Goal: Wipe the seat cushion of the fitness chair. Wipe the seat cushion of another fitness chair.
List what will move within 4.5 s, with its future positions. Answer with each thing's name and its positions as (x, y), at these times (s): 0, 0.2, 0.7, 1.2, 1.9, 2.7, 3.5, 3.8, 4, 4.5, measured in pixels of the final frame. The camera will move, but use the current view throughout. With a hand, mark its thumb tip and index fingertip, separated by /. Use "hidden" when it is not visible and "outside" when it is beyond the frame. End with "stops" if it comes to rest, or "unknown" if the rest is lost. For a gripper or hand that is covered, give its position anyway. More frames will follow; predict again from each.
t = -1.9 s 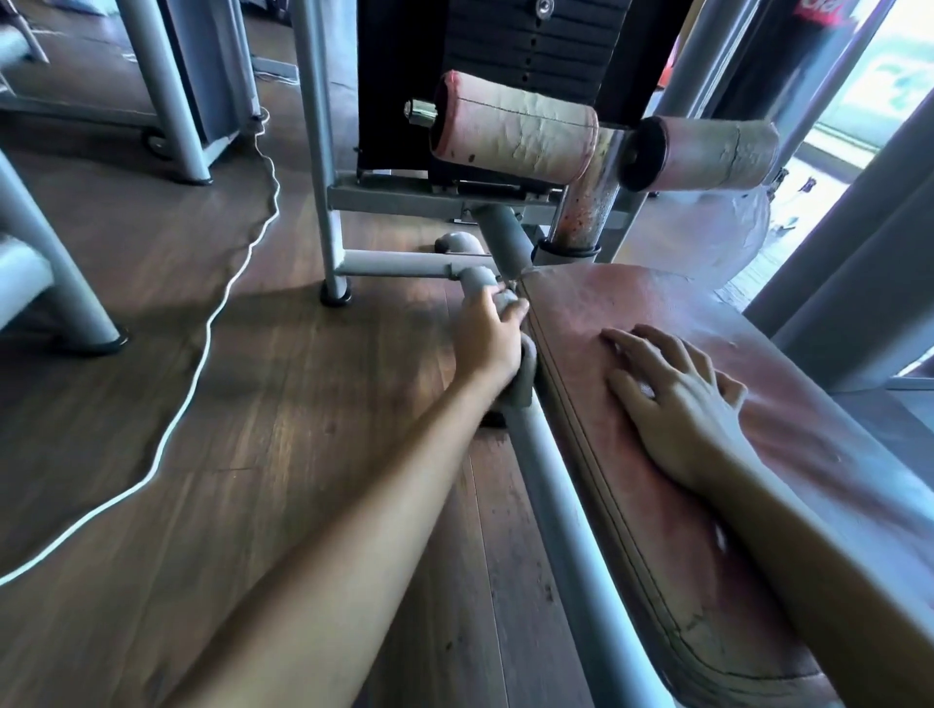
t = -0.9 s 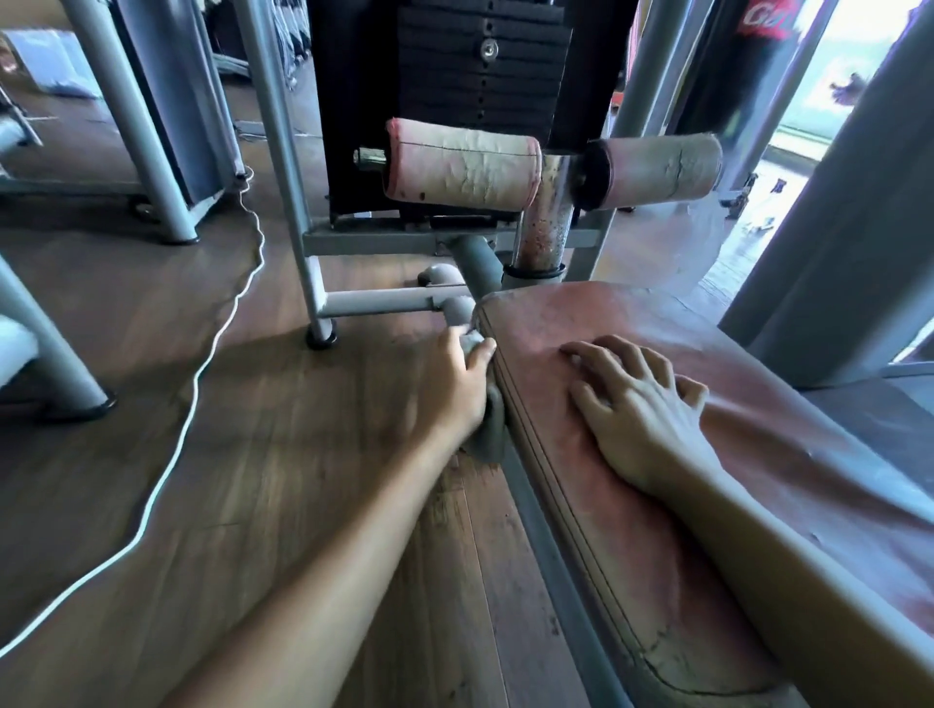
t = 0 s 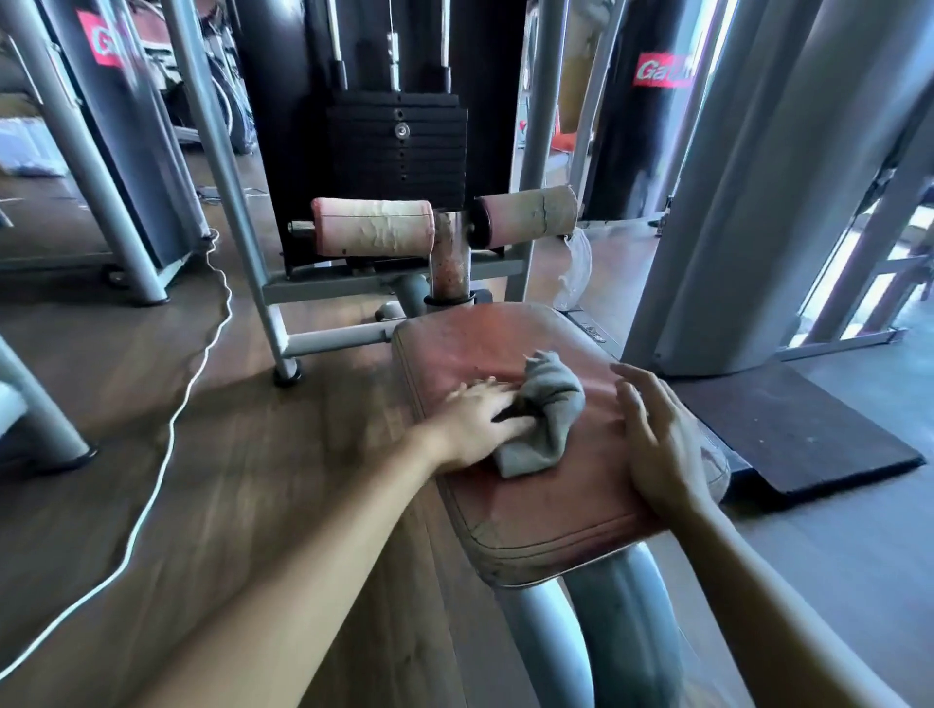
gray cleaning cloth: (543, 413) (575, 423) (550, 426) (538, 430) (554, 434) hidden hidden hidden hidden hidden
left hand: (530, 414)/(528, 386) (559, 429)/(563, 402) (455, 398)/(474, 384) (446, 400)/(468, 374) (472, 430)/(477, 408) unknown
right hand: (629, 387)/(610, 370) (612, 389)/(594, 362) (551, 402)/(573, 374) (522, 417)/(519, 384) (550, 456)/(549, 407) unknown

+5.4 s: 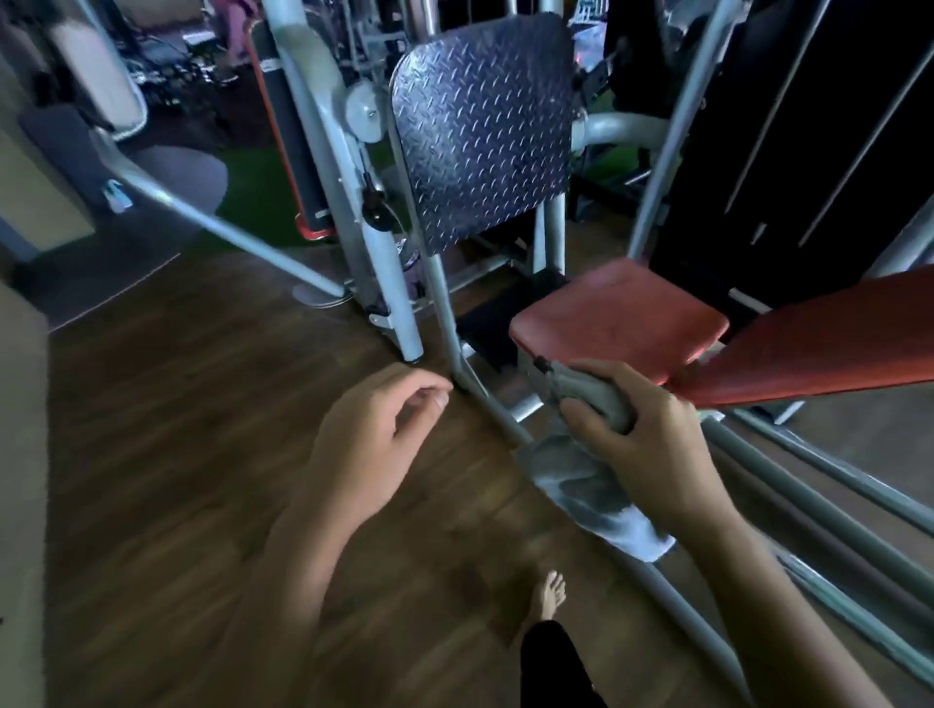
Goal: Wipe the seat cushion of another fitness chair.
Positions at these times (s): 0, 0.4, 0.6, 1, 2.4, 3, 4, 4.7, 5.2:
gray cleaning cloth: (587, 463) (544, 257) (563, 259) (549, 315) (585, 326) (539, 315) (605, 360) (635, 398) (621, 404)
left hand: (440, 396)/(451, 394) (457, 239)/(465, 240) (489, 234)/(496, 236) (531, 281)/(538, 279) (544, 296)/(552, 297) (537, 278)/(550, 293) (573, 322)/(577, 319) stops
right hand: (568, 409)/(565, 369) (540, 229)/(546, 209) (577, 240)/(584, 225) (567, 305)/(575, 304) (583, 319)/(592, 320) (537, 312)/(542, 307) (604, 352)/(612, 349) (648, 383)/(660, 390) (629, 392)/(632, 404)

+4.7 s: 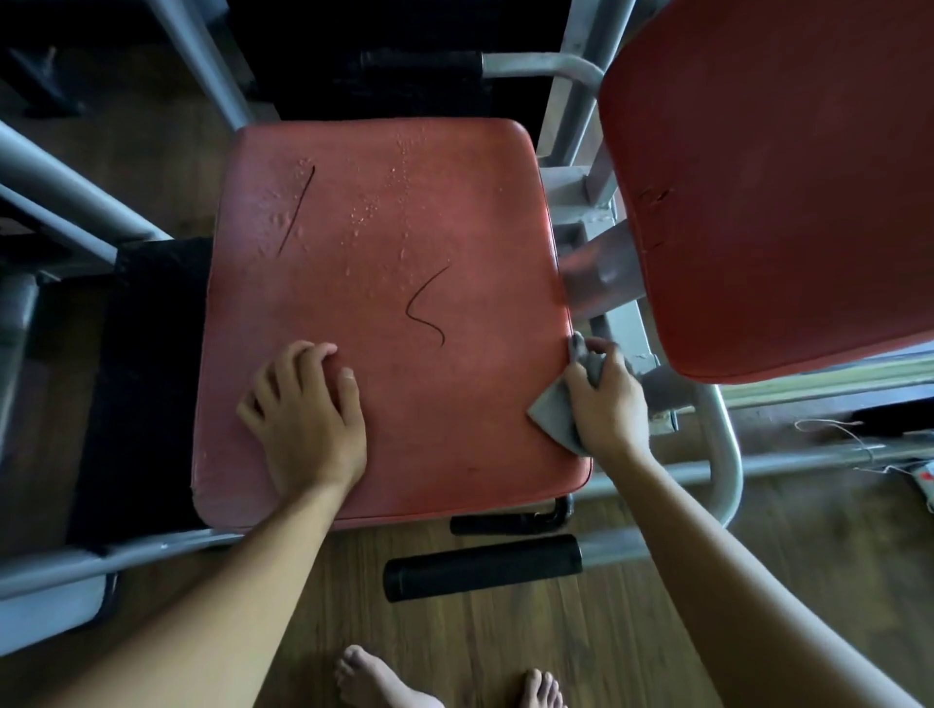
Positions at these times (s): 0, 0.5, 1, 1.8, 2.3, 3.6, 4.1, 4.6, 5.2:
gray cleaning cloth: (569, 397) (572, 437) (559, 363) (537, 298) (451, 359) (442, 271) (376, 225) (301, 204) (296, 188)
left hand: (339, 374)/(325, 357) (339, 375)/(321, 357) (340, 375)/(324, 357) (339, 374)/(323, 357) (339, 374)/(324, 355) (282, 296)/(280, 290) (266, 293)/(265, 281) (261, 302)/(256, 285) (260, 299)/(255, 275)
right hand: (569, 358)/(582, 343) (561, 404)/(581, 415) (553, 324)/(578, 337) (538, 267)/(566, 247) (431, 362)/(437, 332) (427, 259)/(434, 232) (367, 224)/(369, 200) (287, 203)/(284, 189) (283, 190)/(280, 176)

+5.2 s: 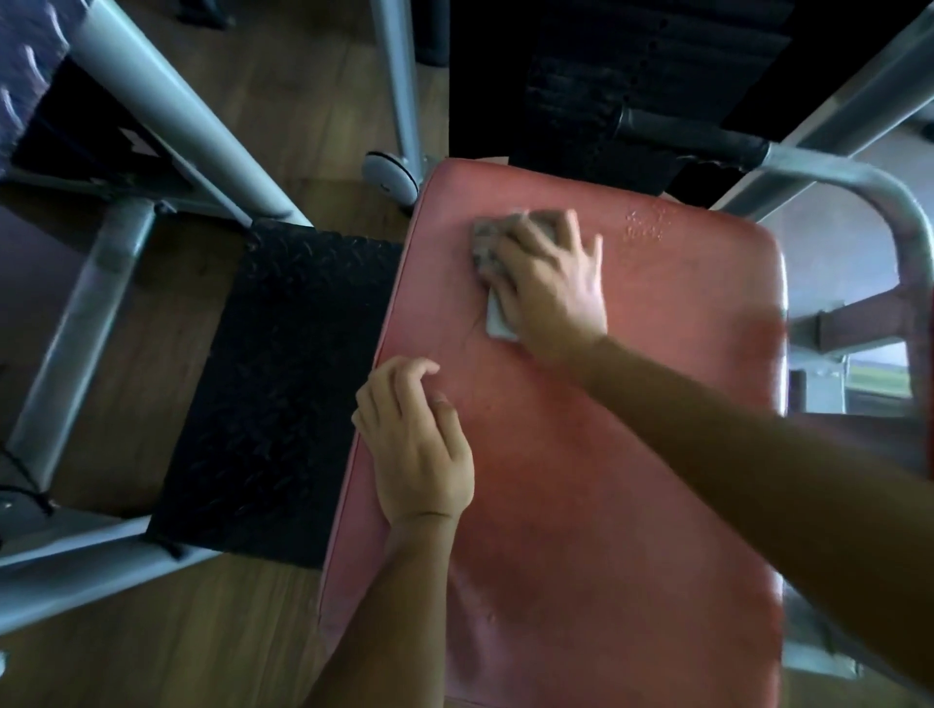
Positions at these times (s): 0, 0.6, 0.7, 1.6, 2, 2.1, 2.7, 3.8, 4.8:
gray cleaning cloth: (504, 270) (534, 263) (527, 236) (742, 398) (745, 389) (748, 358) (758, 267) (625, 249) (707, 304)
left hand: (436, 402)/(436, 371) (438, 398)/(440, 374) (442, 398)/(442, 372) (590, 364)/(582, 335) (583, 358)/(576, 320) stops
right hand: (490, 270)/(488, 248) (526, 259)/(517, 242) (529, 213)/(532, 198) (787, 361)/(798, 346) (772, 354)/(789, 366) (780, 323)/(788, 343) (787, 215)/(775, 255) (617, 244)/(608, 220) (709, 308)/(718, 248)

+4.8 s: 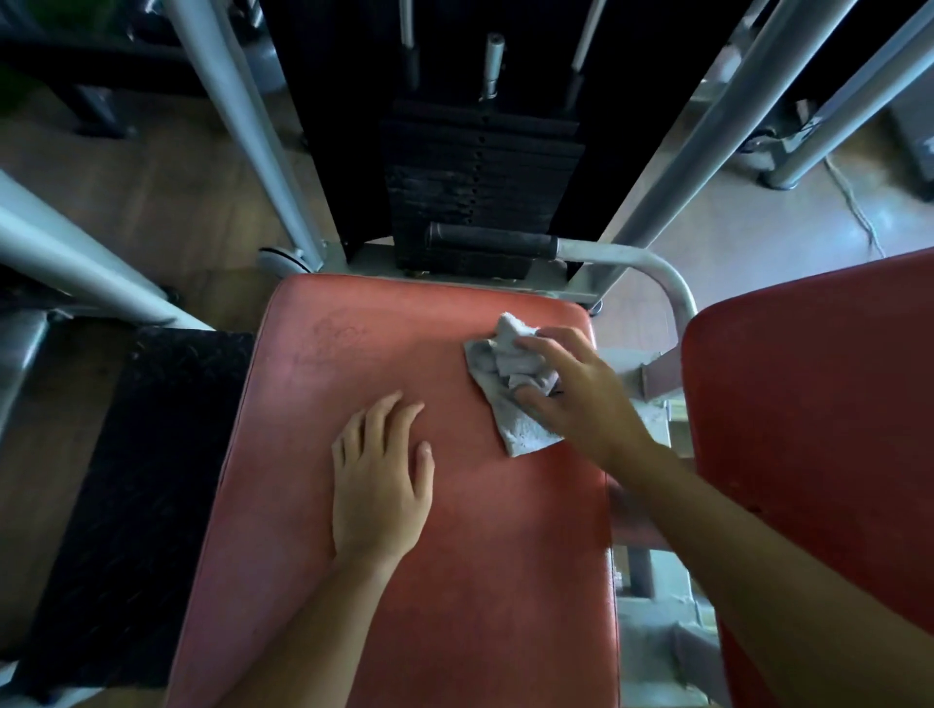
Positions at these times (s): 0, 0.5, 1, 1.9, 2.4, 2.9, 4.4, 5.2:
gray cleaning cloth: (514, 384) (535, 381) (542, 349) (504, 322) (483, 323) (433, 319) (319, 308) (368, 348)
left hand: (416, 446)/(409, 411) (418, 448)/(411, 411) (364, 382)/(360, 354) (365, 385)/(362, 357) (365, 386)/(363, 356) (363, 381)/(362, 355) (282, 398)/(275, 383) (232, 410)/(243, 381)
right hand: (515, 388)/(515, 336) (611, 353)/(601, 303) (519, 362)/(526, 332) (480, 309)/(468, 270) (464, 311)/(451, 271) (412, 306)/(399, 272) (295, 285)/(284, 268) (329, 351)/(348, 309)

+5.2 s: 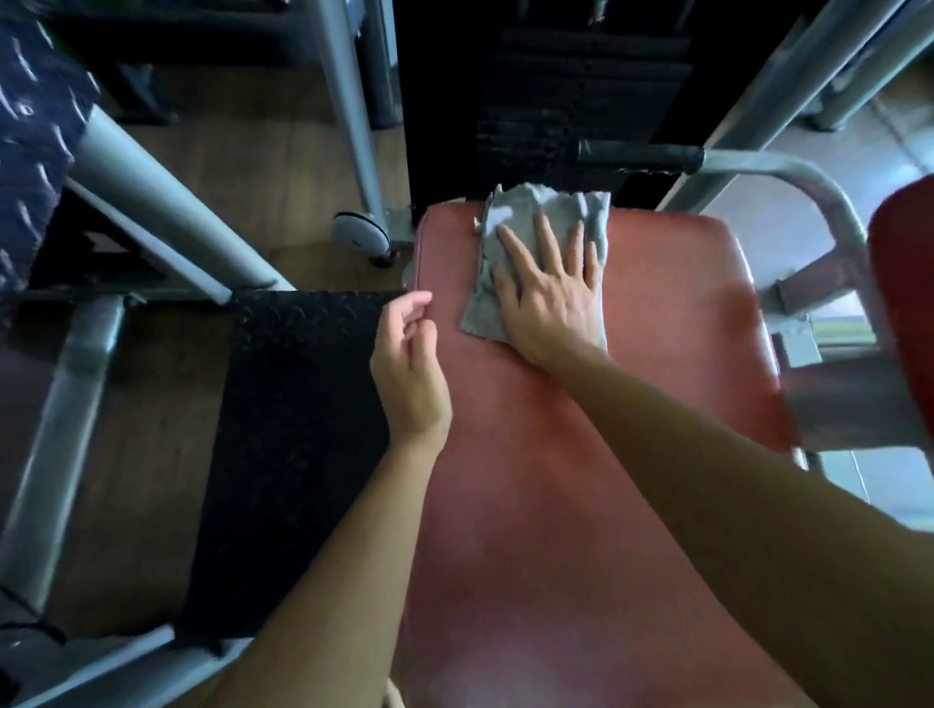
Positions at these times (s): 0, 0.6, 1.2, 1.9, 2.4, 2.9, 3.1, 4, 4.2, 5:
gray cleaning cloth: (534, 266) (524, 440) (507, 408) (358, 363) (367, 282) (384, 323) (407, 314) (425, 275) (391, 382) (399, 424)
left hand: (423, 328)/(428, 299) (571, 425)/(543, 368) (556, 414)/(528, 346) (351, 314)/(342, 298) (376, 277)/(363, 252) (375, 278)/(386, 256) (389, 258)/(402, 251) (415, 237)/(411, 216) (378, 331)/(387, 306) (387, 370)/(392, 344)
right hand: (499, 269)/(507, 230) (638, 419)/(635, 377) (634, 413)/(629, 377) (451, 274)/(452, 243) (458, 269)/(467, 236) (465, 273)/(467, 236) (467, 272)/(469, 237) (463, 274)/(463, 236) (460, 271)/(453, 241) (473, 349)/(462, 319)

